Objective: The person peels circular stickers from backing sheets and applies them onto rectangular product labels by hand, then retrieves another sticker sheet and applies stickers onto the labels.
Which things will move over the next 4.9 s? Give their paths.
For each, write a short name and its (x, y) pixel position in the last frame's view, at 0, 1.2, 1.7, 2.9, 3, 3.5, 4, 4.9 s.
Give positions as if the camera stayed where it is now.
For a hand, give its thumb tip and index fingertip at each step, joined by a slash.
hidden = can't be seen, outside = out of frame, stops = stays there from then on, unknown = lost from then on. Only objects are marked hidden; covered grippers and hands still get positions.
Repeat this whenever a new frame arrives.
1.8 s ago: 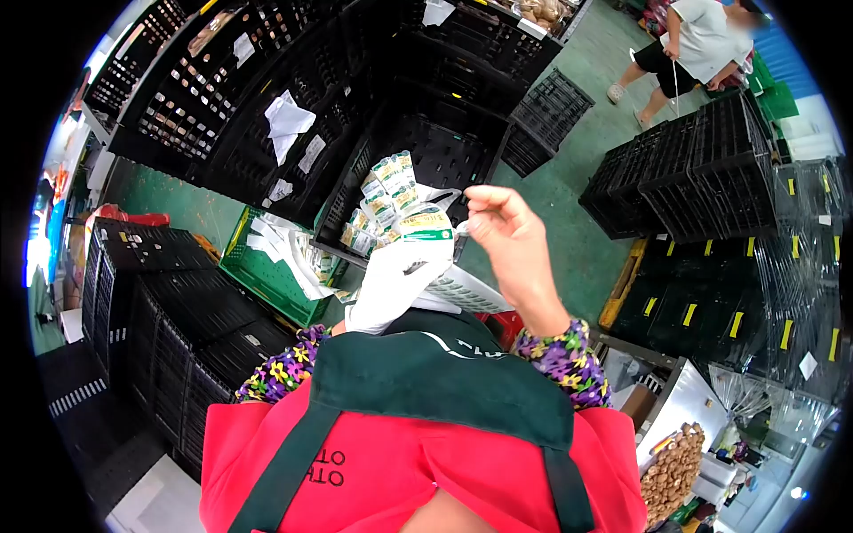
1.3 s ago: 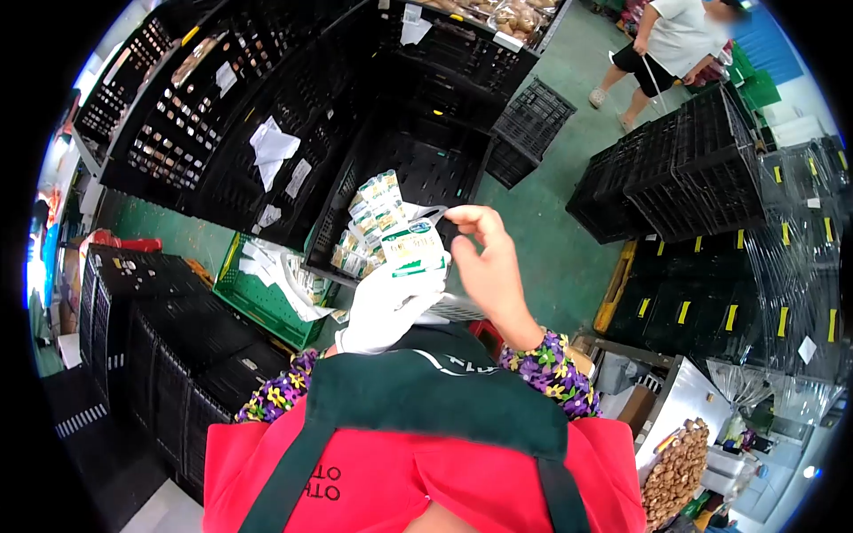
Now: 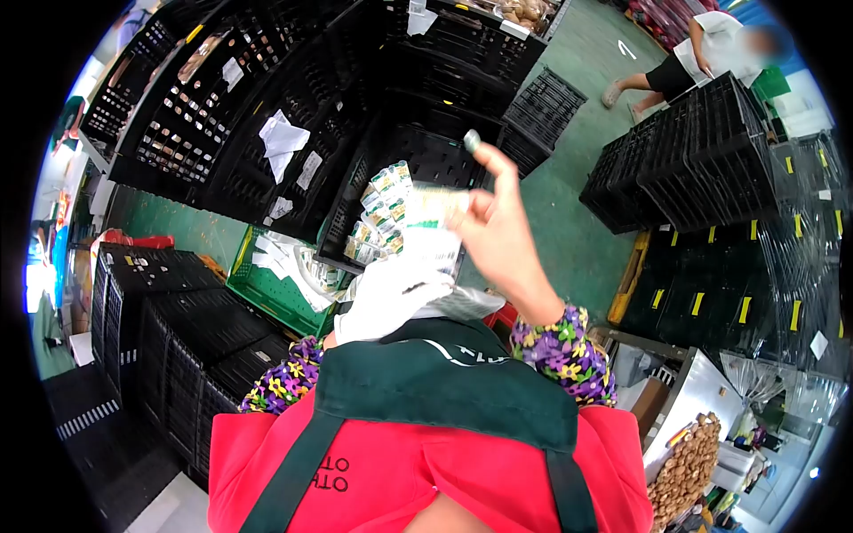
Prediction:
strip of rectangular product labels: (433, 224) (371, 210) (388, 201) (417, 227) (433, 230) (398, 227) (411, 221) (399, 231)
sheet of round stickers: (464, 302) (437, 266) (454, 262) (458, 279) (465, 293) (430, 278) (446, 276) (433, 296)
left hand: (442, 292)/(443, 281) (384, 243)/(385, 236) (392, 229)/(394, 214) (428, 264)/(431, 253) (442, 279)/(447, 268) (424, 265)/(425, 251) (433, 279)/(435, 266) (426, 281)/(425, 269)
right hand: (446, 214)/(476, 152) (538, 214)/(543, 201) (511, 254)/(516, 237) (468, 208)/(467, 213) (436, 192)/(435, 198) (435, 216)/(437, 233) (417, 218)/(409, 230) (432, 236)/(443, 228)

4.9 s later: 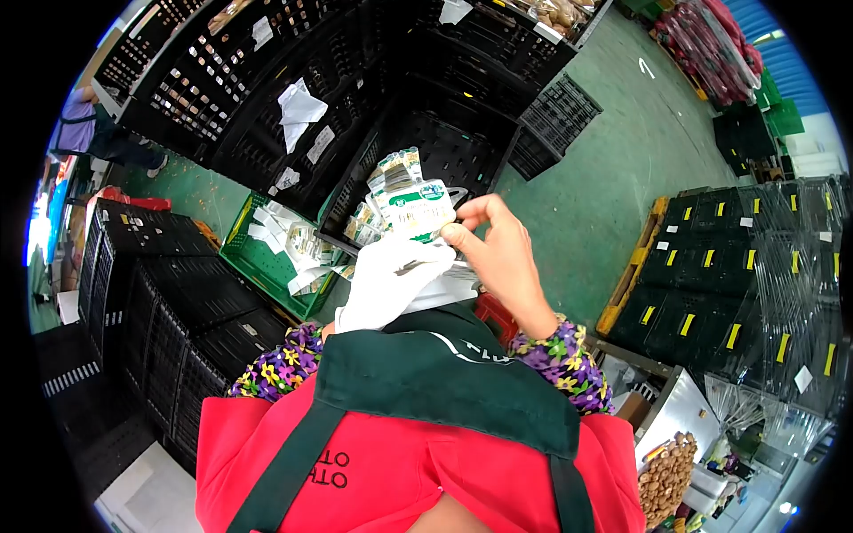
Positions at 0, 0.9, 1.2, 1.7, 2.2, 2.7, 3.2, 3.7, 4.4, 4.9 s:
strip of rectangular product labels: (420, 213) (429, 231) (406, 203) (413, 202) (404, 195) (458, 187) (424, 221) (447, 202) (459, 215) (424, 227)
sheet of round stickers: (448, 282) (453, 291) (447, 269) (449, 263) (438, 262) (463, 301) (446, 280) (463, 302) (468, 291) (447, 289)
left hand: (443, 267)/(442, 254) (449, 278)/(452, 265) (424, 232)/(428, 221) (404, 211)/(401, 214) (406, 216)/(406, 212) (448, 283)/(450, 269) (449, 273)/(452, 256) (450, 287)/(449, 276) (455, 296)/(453, 286) (449, 278)/(448, 261)
right hand: (453, 222)/(465, 215) (460, 225)/(460, 207) (491, 222)/(491, 209) (500, 250)/(514, 255) (481, 245)/(483, 244) (511, 122)/(506, 130) (457, 213)/(466, 227) (495, 164)/(487, 167) (476, 178)/(467, 181) (445, 231)/(448, 211)

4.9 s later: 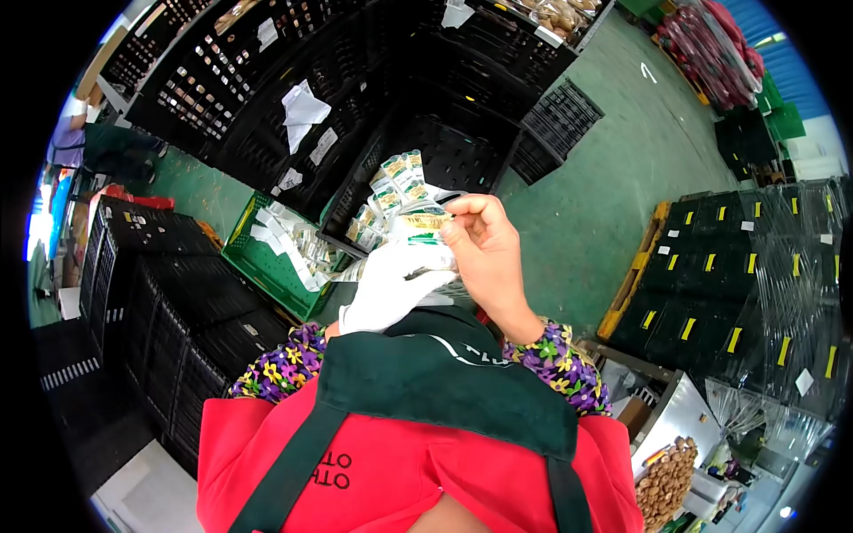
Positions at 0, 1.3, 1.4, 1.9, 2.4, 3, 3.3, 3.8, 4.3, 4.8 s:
strip of rectangular product labels: (424, 227) (409, 201) (409, 201) (425, 207) (419, 213) (433, 199) (419, 219) (397, 204) (412, 209) (402, 201)
sheet of round stickers: (446, 288) (443, 266) (447, 263) (455, 286) (442, 285) (456, 296) (433, 284) (428, 265) (445, 275) (447, 264)
left hand: (448, 277)/(448, 260) (413, 213)/(417, 214) (417, 219)/(421, 218) (434, 264)/(433, 261) (438, 263)/(438, 253) (438, 273)/(435, 270) (437, 262)/(435, 256) (413, 234)/(413, 227) (419, 239)/(420, 235) (404, 224)/(407, 223)
right hand: (444, 231)/(448, 211) (488, 207)/(491, 210) (486, 187)/(486, 190) (492, 158)/(489, 170) (440, 226)/(449, 234) (483, 176)/(479, 171) (443, 231)/(448, 218) (456, 249)/(462, 238) (458, 222)/(474, 183) (503, 202)/(512, 176)

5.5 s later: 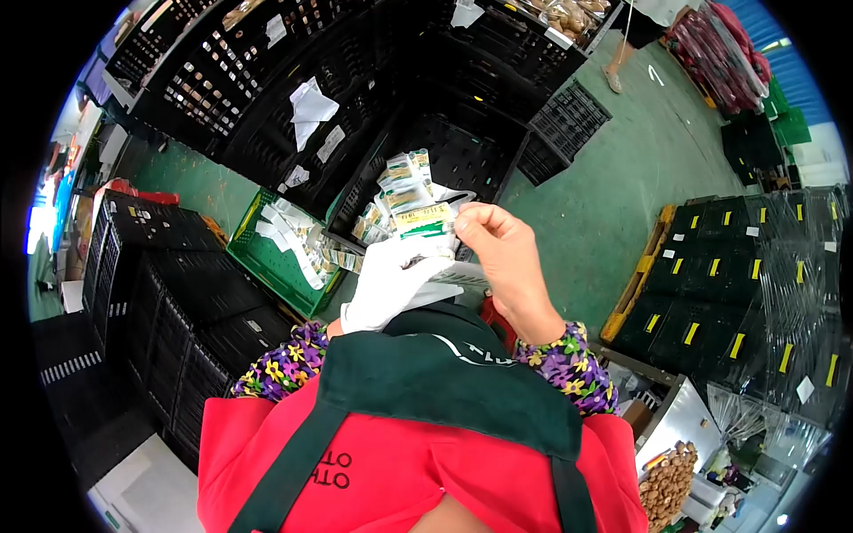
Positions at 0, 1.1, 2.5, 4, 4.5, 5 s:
strip of rectangular product labels: (425, 224) (431, 223) (382, 187) (407, 190) (454, 214) (425, 209)
sheet of round stickers: (456, 277) (463, 282) (446, 251) (451, 255) (485, 270) (449, 265)
left hand: (443, 263)/(443, 255) (441, 264)/(446, 252) (384, 202)/(390, 202) (404, 207)/(407, 200) (462, 259)/(471, 250) (444, 252)/(446, 244)
right hand: (458, 221)/(457, 221) (464, 223)/(481, 186) (560, 224)/(563, 211) (526, 243)/(522, 232) (460, 193)/(463, 201) (468, 198)/(469, 213)

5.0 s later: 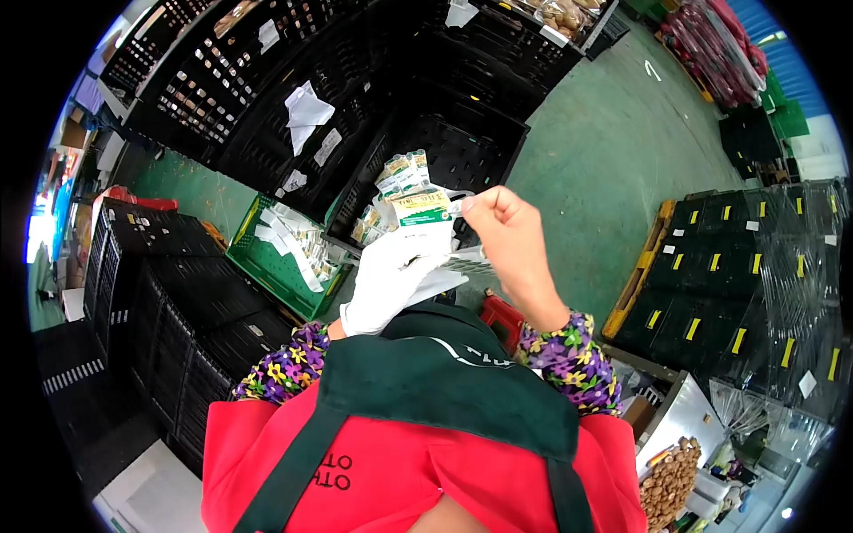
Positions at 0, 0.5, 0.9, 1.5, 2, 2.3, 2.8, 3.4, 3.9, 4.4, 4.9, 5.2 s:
strip of rectangular product labels: (422, 213) (434, 221) (429, 211) (467, 204) (434, 224) (433, 218) (412, 194) (428, 207) (449, 222) (466, 209) (434, 233) (436, 225)
sheet of round stickers: (448, 269) (460, 278) (463, 282) (483, 287) (452, 278) (453, 282) (446, 253) (447, 264) (466, 271) (489, 301) (454, 287) (462, 283)
left hand: (443, 257)/(444, 248) (449, 276)/(453, 264) (443, 268)/(443, 261) (455, 290)/(455, 280) (444, 262)/(446, 250) (441, 262)/(445, 249) (407, 219)/(411, 216) (420, 227)/(420, 228) (449, 256)/(455, 248) (452, 278)/(457, 271) (453, 273)/(453, 260) (456, 277)/(458, 260)
right hand: (465, 202)/(467, 217) (449, 215)/(451, 230) (482, 205)/(483, 191) (486, 173)/(481, 184) (457, 228)/(470, 198) (478, 218)/(490, 199) (499, 249)/(509, 237) (488, 243)/(492, 230) (470, 187)/(468, 195) (494, 138)/(488, 145) (466, 228)/(471, 241) (475, 225)/(487, 236)

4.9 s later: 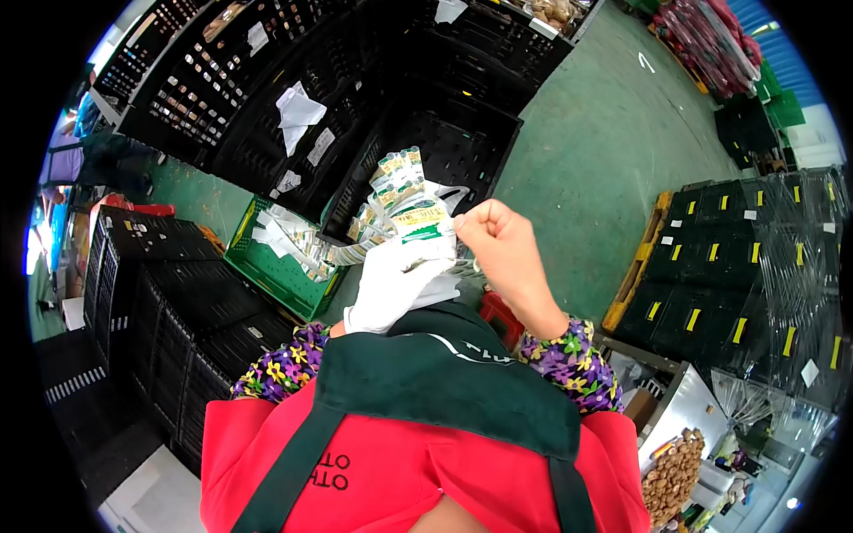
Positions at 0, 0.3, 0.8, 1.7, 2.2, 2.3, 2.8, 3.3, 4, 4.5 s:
strip of rectangular product labels: (424, 227) (426, 218) (425, 211) (470, 190) (439, 229) (440, 223) (404, 199) (418, 206) (445, 211) (422, 206)
sheet of round stickers: (446, 280) (454, 276) (466, 281) (474, 304) (474, 272) (476, 265) (430, 261) (430, 260) (462, 272) (464, 282)
left hand: (444, 266)/(445, 253) (447, 269)/(450, 252) (447, 275)/(446, 263) (449, 285)/(448, 277) (450, 286)/(455, 269) (453, 285)/(458, 268) (401, 220)/(405, 217) (425, 233)/(428, 224) (450, 248)/(456, 241) (443, 268)/(442, 258)
right hand: (456, 220)/(462, 233) (465, 216)/(478, 228) (482, 199)/(484, 183) (520, 156)/(504, 150) (472, 218)/(470, 195) (475, 214)/(473, 189) (477, 247)/(491, 247) (454, 237)/(457, 230) (477, 196)/(477, 201) (476, 206)/(480, 219)

